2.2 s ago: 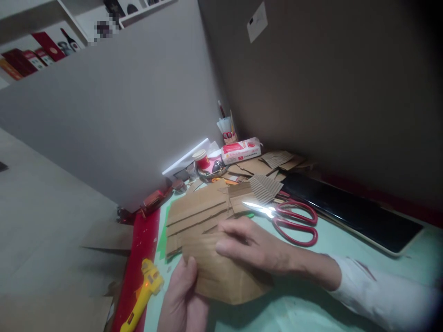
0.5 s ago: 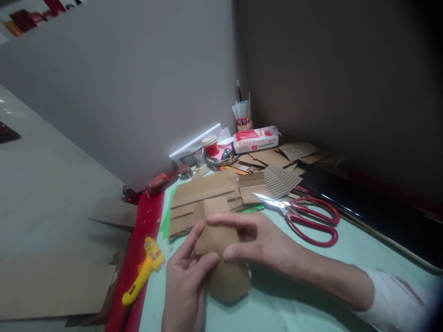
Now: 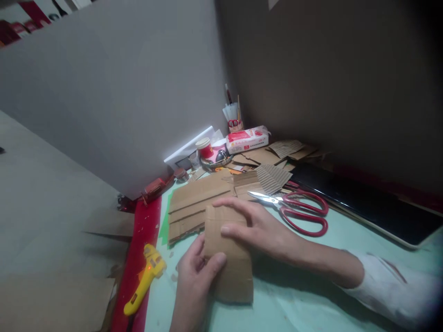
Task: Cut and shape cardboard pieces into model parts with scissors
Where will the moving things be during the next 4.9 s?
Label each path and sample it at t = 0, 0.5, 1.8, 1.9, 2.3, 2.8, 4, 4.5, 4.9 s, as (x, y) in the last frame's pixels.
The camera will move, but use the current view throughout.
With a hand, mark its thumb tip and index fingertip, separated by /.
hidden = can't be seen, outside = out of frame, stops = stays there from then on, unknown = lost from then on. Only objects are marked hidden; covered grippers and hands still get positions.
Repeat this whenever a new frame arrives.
curved brown cardboard piece: (229, 256) (231, 272) (208, 263) (209, 265) (220, 261) (224, 272) (212, 264) (213, 245) (211, 248)
left hand: (224, 248)/(217, 229) (228, 256)/(227, 248) (192, 232)/(196, 226) (189, 231)/(188, 222) (196, 248)/(216, 226) (212, 257)/(219, 229) (202, 248)/(203, 236) (204, 234)/(202, 238) (207, 237)/(205, 239)
right hand: (220, 229)/(211, 208) (220, 224)/(215, 217) (215, 269)/(217, 246) (216, 274)/(226, 259) (219, 247)/(234, 248) (215, 274)/(224, 256) (220, 263)/(207, 224) (216, 239)/(214, 226) (227, 242)/(211, 233)

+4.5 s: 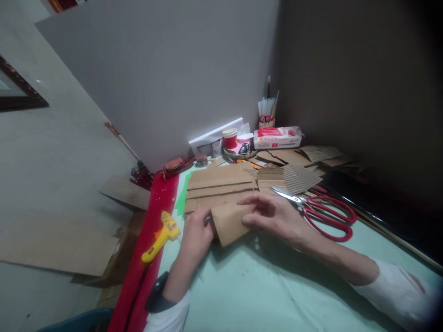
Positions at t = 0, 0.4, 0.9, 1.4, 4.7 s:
curved brown cardboard piece: (231, 223) (227, 226) (232, 227) (233, 228) (247, 211)
cardboard boat hull: hidden hidden hidden (226, 254) (248, 243)
left hand: (222, 213)/(219, 216) (223, 217)/(221, 218) (218, 224)/(220, 227) (217, 229)/(222, 218) (236, 223)/(236, 206)
right hand: (240, 216)/(237, 206) (245, 223)/(232, 212) (241, 231)/(235, 217) (247, 223)/(231, 219) (273, 218)/(251, 197)

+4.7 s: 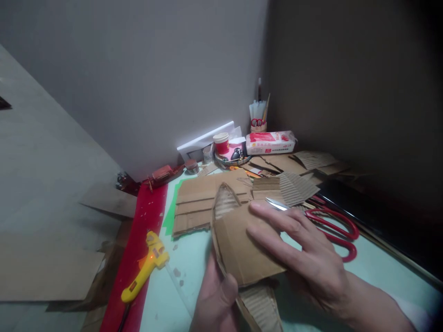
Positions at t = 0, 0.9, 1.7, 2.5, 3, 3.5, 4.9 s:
curved brown cardboard piece: (246, 246) (237, 241) (245, 255) (250, 264) (247, 265) (243, 275) (246, 276)
cardboard boat hull: (248, 288) (239, 275) (234, 293) (242, 304) (241, 306) hidden (245, 304)
left hand: (233, 261)/(231, 228) (241, 258)/(209, 223) (235, 249)/(232, 231) (267, 288)/(235, 224) (261, 290)/(237, 229) unknown
right hand: (277, 254)/(250, 229) (260, 255)/(240, 228) (254, 254)/(227, 233) (253, 283)/(228, 245) (254, 290)/(228, 249) (263, 320)/(222, 275) (255, 311)/(231, 217)

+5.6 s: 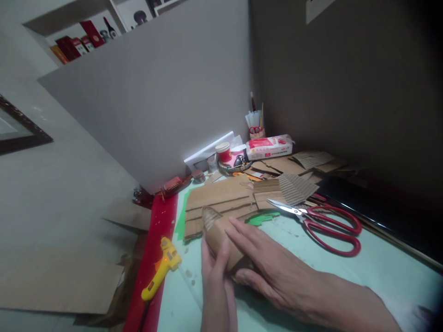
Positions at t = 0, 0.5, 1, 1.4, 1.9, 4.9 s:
curved brown cardboard piece: (225, 244) (235, 240) (234, 246) (239, 248) (235, 252) (232, 246)
cardboard boat hull: (219, 240) (228, 239) (227, 242) hidden hidden (241, 252)
left hand: (225, 234)/(211, 221) (225, 244)/(225, 228) (202, 250)/(203, 232) (229, 245)/(238, 223) (228, 252)/(236, 229) outside
right hand: (236, 275)/(223, 232) (238, 253)/(223, 230) (241, 267)/(224, 232) (242, 244)/(226, 228) (236, 277)/(220, 228) unknown

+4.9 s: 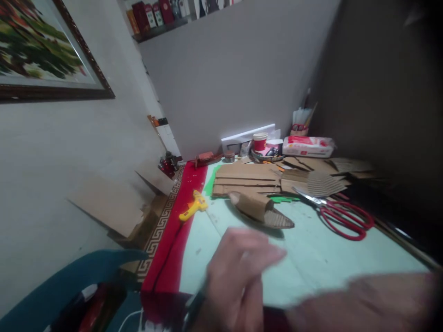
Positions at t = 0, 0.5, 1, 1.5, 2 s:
curved brown cardboard piece: (253, 207) (253, 207) (253, 207) (254, 203) (272, 195)
cardboard boat hull: (256, 214) (256, 214) (256, 214) (255, 212) (274, 211)

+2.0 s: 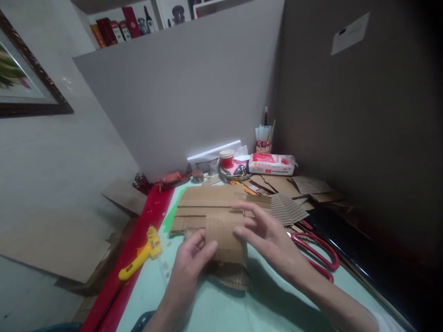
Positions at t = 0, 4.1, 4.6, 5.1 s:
right hand: (234, 227)/(230, 210) (239, 174)/(240, 168) (238, 173)/(239, 167) (242, 158)/(245, 154)

